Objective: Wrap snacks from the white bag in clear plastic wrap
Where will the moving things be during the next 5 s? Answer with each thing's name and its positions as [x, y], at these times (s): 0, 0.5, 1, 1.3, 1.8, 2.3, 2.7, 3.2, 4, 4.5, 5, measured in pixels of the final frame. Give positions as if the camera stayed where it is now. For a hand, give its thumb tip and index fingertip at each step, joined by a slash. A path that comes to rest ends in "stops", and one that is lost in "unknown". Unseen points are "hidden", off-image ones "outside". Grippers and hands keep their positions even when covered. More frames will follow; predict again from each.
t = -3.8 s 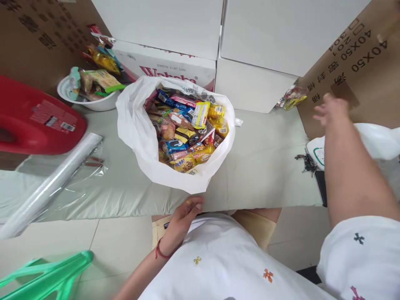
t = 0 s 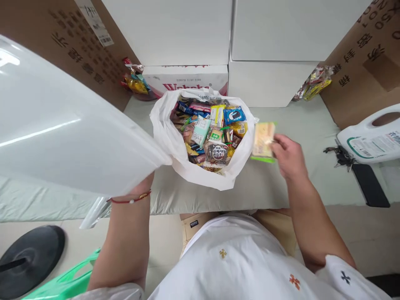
white plastic bowl: [69, 129] [246, 200] [333, 97] [333, 55] [319, 79] stops
yellow and green cracker packet: [264, 142] [218, 125] [218, 125] [218, 125] [218, 125] [218, 125] [218, 125] [218, 125] [218, 125] [218, 125] hidden
pink translucent bowl: [139, 88] [139, 88] [139, 88] [139, 88] [139, 88] [139, 88] [139, 88] [133, 100] [130, 108] [142, 51] [239, 118]
left hand: [113, 139]/[139, 128] [212, 164]/[215, 163] [219, 194]/[223, 205] [207, 201]/[213, 206] [137, 178]/[128, 177] [138, 126]/[141, 124] [144, 93]/[140, 93] [150, 110]/[152, 112] [152, 129]/[153, 133] [157, 126]/[150, 135] [228, 158]/[223, 162]
right hand: [267, 145]/[265, 140] [292, 242]/[278, 223] [335, 107]/[343, 106] [336, 54]/[347, 57] [300, 147]/[301, 145] [289, 159]/[293, 158] [289, 169]/[290, 168] [287, 168]/[286, 167] [285, 168]/[283, 166] [285, 168]/[281, 165] [269, 151]/[267, 148]

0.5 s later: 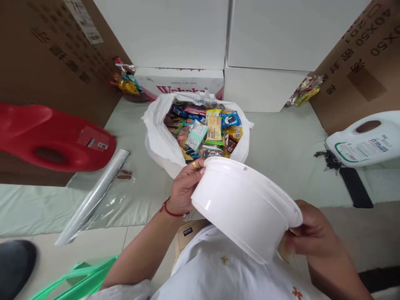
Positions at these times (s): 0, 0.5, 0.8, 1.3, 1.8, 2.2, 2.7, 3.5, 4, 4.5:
white plastic bowl: [245, 208] [324, 104] [323, 65] [311, 87] stops
pink translucent bowl: [130, 88] [130, 88] [130, 88] [130, 88] [130, 88] [131, 88] [124, 101] [120, 109] [136, 52] [239, 126]
left hand: [209, 170]/[211, 169] [216, 202]/[220, 212] [203, 209]/[209, 214] [126, 185]/[116, 184] [129, 128]/[131, 126] [135, 94]/[131, 94] [142, 111]/[144, 113] [144, 132]/[145, 135] [151, 132]/[142, 140] [226, 164]/[220, 168]
right hand: [291, 251]/[277, 232] [326, 114]/[332, 113] [326, 65]/[335, 68] [293, 151]/[294, 149] [283, 163]/[287, 162] [284, 173]/[285, 171] [282, 172]/[280, 170] [280, 172]/[277, 170] [279, 172]/[276, 169] [265, 155]/[262, 152]

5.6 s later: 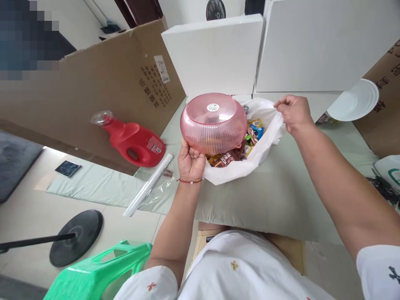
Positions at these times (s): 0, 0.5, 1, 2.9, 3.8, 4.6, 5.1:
pink translucent bowl: [213, 123] [303, 155] [365, 150] [337, 122] stops
white plastic bag of snacks: [244, 146] [222, 147] stops
piece of clear plastic wrap: hidden hidden hidden hidden [283, 161] [271, 206] [253, 215]
left hand: [182, 139]/[184, 145] [238, 153]/[244, 159] [261, 213]/[267, 212] [209, 194]/[209, 189] [212, 226]/[219, 228] [266, 204]/[262, 205] [245, 202]/[242, 205]
right hand: [276, 105]/[275, 104] [387, 173]/[324, 166] [361, 177]/[375, 184] [313, 181]/[309, 180] [280, 157]/[281, 159] [285, 204]/[279, 201] [277, 211]/[273, 204]

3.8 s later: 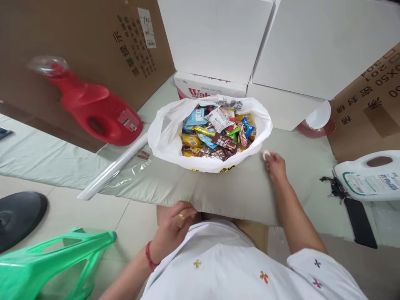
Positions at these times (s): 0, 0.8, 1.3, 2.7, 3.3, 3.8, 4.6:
piece of clear plastic wrap: [266, 156] [250, 196] [233, 203] [237, 185] [243, 192] [250, 188] [256, 190]
left hand: [190, 212]/[198, 214] [247, 193]/[242, 195] [226, 190]/[223, 193] [224, 191]/[217, 199] [233, 194]/[230, 197] [250, 193]/[243, 195] [249, 196]/[242, 199]
right hand: [264, 152]/[264, 154] [264, 194]/[258, 191] [255, 200]/[252, 194] [281, 183]/[283, 186] [246, 191]/[247, 195] [245, 198]/[243, 200] [263, 182]/[261, 188]

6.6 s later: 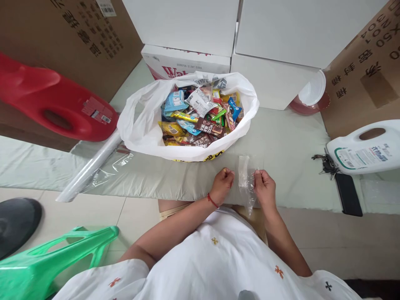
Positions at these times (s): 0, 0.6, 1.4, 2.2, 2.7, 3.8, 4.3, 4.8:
piece of clear plastic wrap: [247, 181] [255, 186] [254, 179] [253, 177] [251, 178] [250, 180] [250, 178] [243, 182]
left hand: [238, 172]/[232, 178] [257, 182]/[250, 185] [237, 173]/[233, 177] [247, 170]/[242, 173] [247, 167]/[239, 170] [248, 179]/[246, 180] [258, 186]/[251, 188] [239, 174]/[233, 180]
right hand: [255, 170]/[254, 180] [261, 172]/[257, 181] [269, 169]/[266, 176] [261, 172]/[259, 179] stops

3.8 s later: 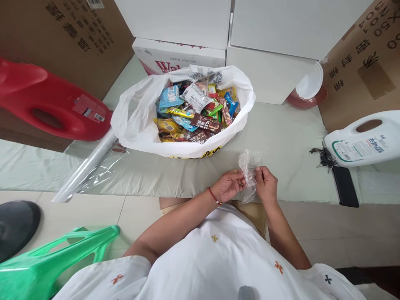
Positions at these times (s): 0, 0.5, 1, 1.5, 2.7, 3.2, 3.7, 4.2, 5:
piece of clear plastic wrap: [248, 175] [248, 174] [241, 178] [251, 178] [242, 176] [256, 177] [255, 172] [256, 170] hidden
left hand: [246, 174]/[244, 176] [256, 181]/[249, 183] [237, 169]/[231, 176] [235, 168]/[235, 170] [211, 169]/[210, 170] [250, 186]/[255, 192] [236, 173]/[235, 171] [233, 180]/[229, 163] [234, 181]/[231, 165]
right hand: [257, 168]/[254, 175] [257, 168]/[255, 175] [259, 167]/[256, 173] [263, 160]/[264, 168] [274, 168]/[274, 175] [268, 164]/[268, 171] [272, 144]/[273, 151] [284, 171]/[282, 169] unknown

